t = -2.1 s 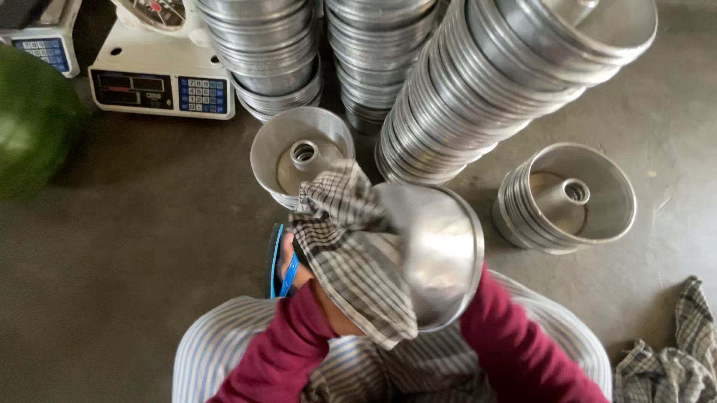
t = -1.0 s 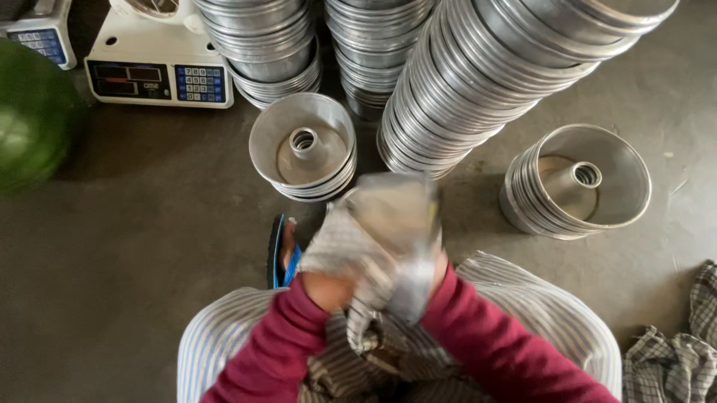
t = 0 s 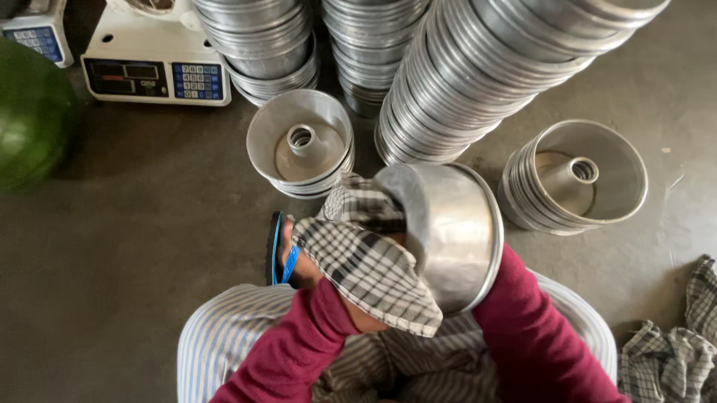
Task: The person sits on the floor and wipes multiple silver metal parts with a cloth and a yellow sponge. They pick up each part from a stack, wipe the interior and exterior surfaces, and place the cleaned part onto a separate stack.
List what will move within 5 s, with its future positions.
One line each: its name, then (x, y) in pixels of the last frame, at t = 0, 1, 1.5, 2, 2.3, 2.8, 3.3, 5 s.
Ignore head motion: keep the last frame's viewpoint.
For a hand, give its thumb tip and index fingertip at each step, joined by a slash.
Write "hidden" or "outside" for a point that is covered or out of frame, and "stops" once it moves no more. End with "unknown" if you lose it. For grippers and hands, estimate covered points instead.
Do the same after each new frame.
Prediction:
silver tube cake pan: (441, 235) (410, 199) (403, 199) (381, 204) (427, 203) (391, 192) (372, 184) (578, 176)
checkered cloth: (364, 260) (362, 222) (340, 227) (347, 220) (360, 225) (323, 192) (322, 201) (216, 175)
yellow cloth with black trim: hidden (446, 187) (431, 193) (415, 200) (420, 199) (427, 198) (397, 186) (412, 162)
left hand: (391, 307)/(413, 278) (376, 223)/(382, 200) (361, 207)/(369, 182) (357, 206)/(361, 181) (386, 241)/(389, 211) (331, 204)/(334, 172) (321, 190)/(324, 181) (145, 129)/(164, 136)
right hand: (371, 224)/(378, 169) (386, 203)/(386, 171) (368, 193)/(359, 178) (349, 220)/(344, 184) (375, 184)/(373, 145) (429, 184)/(413, 168) (367, 234)/(350, 214) (445, 131)/(438, 123)

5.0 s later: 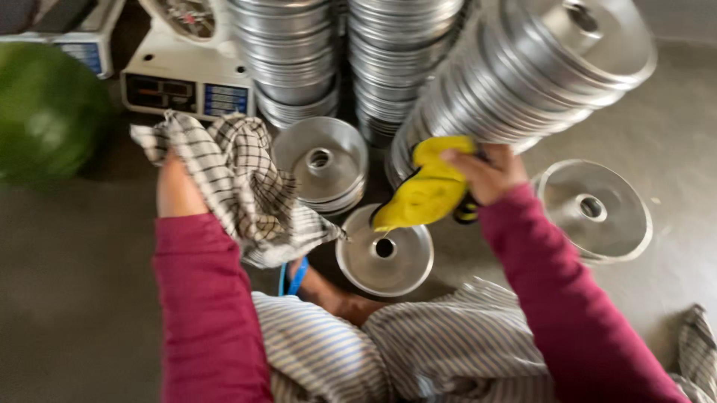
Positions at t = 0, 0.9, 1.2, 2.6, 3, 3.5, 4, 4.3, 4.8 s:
silver tube cake pan: (319, 161) (310, 154) (312, 154) (309, 156) (306, 149) (311, 133) (311, 136) (301, 148) (303, 149)
checkered cloth: (241, 185) (293, 204) (292, 202) (294, 205) (291, 201) (268, 201) (240, 163) (163, 157) (209, 160)
yellow cloth with black trim: (430, 186) (368, 188) (370, 193) (363, 200) (358, 200) (362, 188) (368, 179) (361, 183) (364, 184)
left hand: (183, 137)/(198, 144) (278, 173)/(268, 175) (276, 172)/(268, 173) (281, 180)/(270, 176) (279, 168)/(257, 162) (246, 159)/(244, 148) (212, 169)/(215, 147) (192, 172)/(194, 166) (221, 180)/(220, 172)
right hand: (464, 159)/(457, 151) (363, 158)/(371, 154) (364, 162)/(374, 151) (362, 164)/(368, 135) (359, 161)/(369, 130) (368, 162)/(381, 145) (370, 169)/(379, 155) (360, 179)/(367, 163) (367, 176)/(370, 162)

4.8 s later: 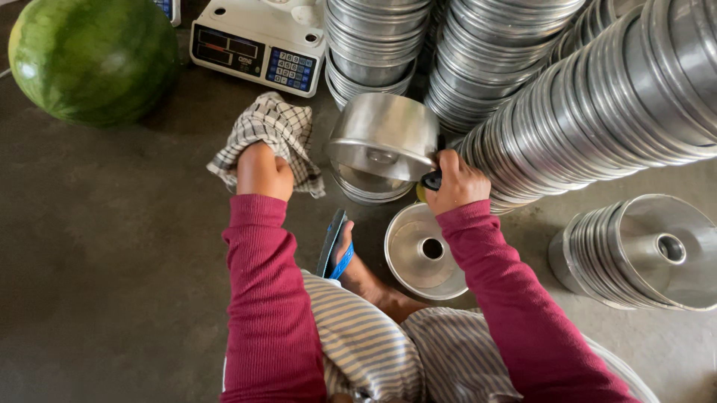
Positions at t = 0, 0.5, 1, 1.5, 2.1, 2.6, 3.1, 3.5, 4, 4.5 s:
silver tube cake pan: (384, 139) (440, 114) (443, 158) (410, 154) (430, 176) (491, 239) (489, 230) (497, 230) (490, 238) (482, 234)
checkered cloth: (269, 134) (318, 154) (363, 203) (338, 190) (362, 196) (427, 218) (422, 249) (433, 222) (397, 245) (408, 241)
yellow cloth with black trim: (428, 184) (446, 207) (472, 259) (575, 234) (622, 246) (527, 255) (501, 222) (558, 240) (543, 249) (517, 289)
left hand: (278, 157)/(278, 149) (313, 153)/(314, 140) (377, 161)/(390, 150) (350, 149)/(361, 146) (373, 172)/(381, 164) (435, 227)/(441, 205) (451, 230)/(449, 200) (458, 246)/(450, 205) (449, 244)/(441, 211) (448, 235)/(441, 211)
right hand: (432, 176)/(441, 162) (481, 166)/(496, 151) (494, 213)/(493, 199) (628, 223)/(586, 192) (661, 235)/(663, 222) (462, 243)/(466, 210) (467, 245)/(469, 204) (493, 241)/(492, 192) (476, 239)/(468, 190) (469, 244)/(464, 199)

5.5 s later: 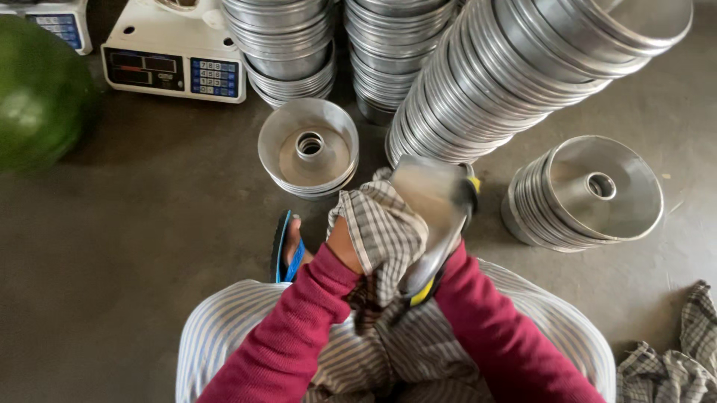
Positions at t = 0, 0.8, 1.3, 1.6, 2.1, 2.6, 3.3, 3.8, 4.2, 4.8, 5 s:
silver tube cake pan: (428, 222) (385, 195) (372, 183) (393, 191) (399, 202) (396, 193) (676, 195) (592, 187) (605, 194) stops
checkered cloth: (381, 235) (334, 215) (325, 220) (323, 204) (311, 227) (339, 232) (544, 260) (473, 199) (191, 171) (289, 220) (288, 219)
yellow cloth with black trim: (448, 241) (410, 242) (416, 239) (428, 232) (401, 247) (424, 224) outside (615, 187) (459, 194) (367, 181) (364, 180)
left hand: (386, 216)/(383, 208) (345, 183)/(337, 176) (334, 176)/(323, 163) (350, 189)/(340, 176) (340, 201)/(331, 189) (361, 205)/(359, 195) (519, 231)/(510, 225) (436, 157)/(443, 145) (81, 114)/(110, 114) (270, 168)/(264, 167) (261, 167)/(256, 162)
right hand: (398, 223)/(398, 191) (399, 244)/(399, 199) (383, 238)/(375, 200) (391, 261)/(380, 219) (382, 265)/(370, 241) (374, 276)/(368, 231) (680, 248)/outside (582, 213)/(602, 173) (487, 159)/(502, 163) (351, 143)/(363, 133) (358, 145)/(365, 134)

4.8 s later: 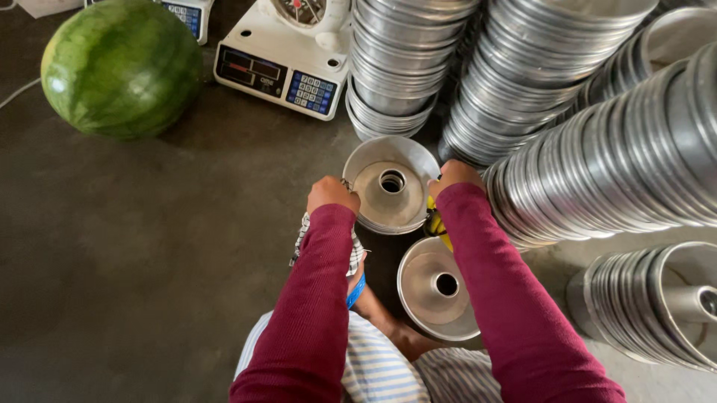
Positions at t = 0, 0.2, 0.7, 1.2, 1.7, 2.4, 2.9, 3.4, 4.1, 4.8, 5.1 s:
silver tube cake pan: (391, 181) (388, 183) (385, 182) (401, 181) (405, 180) (391, 180) (401, 155) (397, 166) (396, 176) (471, 217) (479, 219)
checkered cloth: (354, 249) (352, 246) (350, 243) (357, 249) (363, 244) (359, 244) (350, 231) (355, 243) (344, 253) (383, 220) (405, 247)
yellow cloth with black trim: (437, 224) (432, 221) (435, 220) (439, 218) (448, 214) (437, 223) (428, 222) (434, 226) (431, 232) (485, 338) (495, 352)
left hand: (348, 192)/(341, 189) (339, 189)/(334, 182) (339, 185)/(331, 178) (355, 194)/(344, 180) (359, 198)/(347, 181) (353, 191)/(340, 176) (342, 161)/(338, 154) (335, 172)/(338, 179) (332, 179)/(334, 187) (354, 199)/(386, 188) (407, 237)/(438, 217)
right hand: (430, 183)/(443, 174) (435, 185)/(443, 174) (411, 200)/(422, 182) (381, 219)/(386, 217) (381, 221)/(392, 216) (439, 183)/(444, 179) (449, 174)/(455, 158) (447, 189)/(459, 186) (448, 194)/(461, 191) (527, 266)/(511, 269) (534, 277)/(511, 279)

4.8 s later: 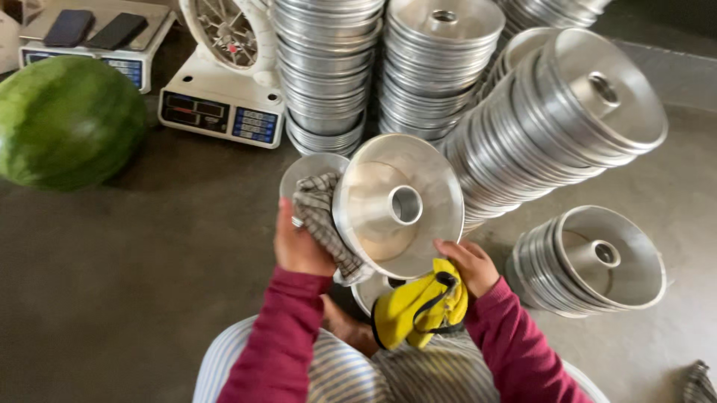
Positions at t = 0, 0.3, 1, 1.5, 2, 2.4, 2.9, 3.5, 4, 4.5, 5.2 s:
silver tube cake pan: (398, 206) (403, 205) (401, 221) (386, 216) (401, 260) (384, 232) (383, 224) (440, 272) (423, 282) (412, 284) (461, 277)
checkered cloth: (323, 218) (335, 235) (343, 251) (331, 249) (363, 260) (348, 251) (339, 250) (395, 262) (374, 280) (367, 279) (416, 288)
yellow cloth with black trim: (420, 307) (428, 316) (428, 321) (572, 232) (437, 237) (446, 234) (626, 265) (514, 275) (440, 282) (444, 294) hidden
left hand: (293, 203)/(322, 191) (335, 226)/(362, 207) (340, 233)/(350, 212) (337, 228)/(348, 209) (362, 257)/(372, 241) (342, 226)/(360, 217) (330, 221)/(348, 209) (398, 289)/(403, 259) (377, 267)/(384, 248) (376, 272)/(385, 253) (413, 323)/(415, 284)
right hand: (445, 239)/(435, 245) (450, 247)/(435, 253) (433, 262)/(422, 263) (600, 232)/(563, 216) (402, 291)/(389, 261) (499, 241)/(496, 217) (571, 242)/(553, 205) (424, 264)/(411, 235) (396, 271)/(386, 240) (389, 280)/(377, 250) (447, 253)/(435, 225)

